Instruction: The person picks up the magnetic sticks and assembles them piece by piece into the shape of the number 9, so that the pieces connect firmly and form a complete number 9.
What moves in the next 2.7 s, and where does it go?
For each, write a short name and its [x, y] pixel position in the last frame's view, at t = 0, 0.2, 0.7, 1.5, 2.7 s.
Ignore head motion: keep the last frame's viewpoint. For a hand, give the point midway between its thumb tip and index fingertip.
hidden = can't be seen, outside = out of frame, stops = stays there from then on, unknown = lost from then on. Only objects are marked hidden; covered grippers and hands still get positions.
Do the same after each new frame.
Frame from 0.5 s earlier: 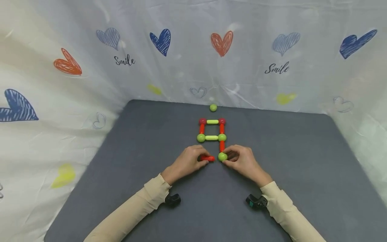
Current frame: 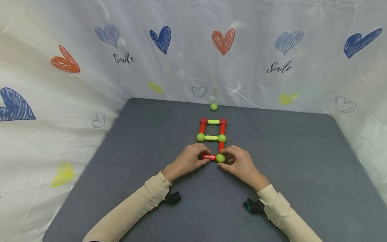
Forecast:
green magnetic ball: [214, 107] [214, 107] [214, 107] [215, 106] [194, 155]
left hand: [209, 158] [209, 158] [208, 152] [214, 107] [193, 156]

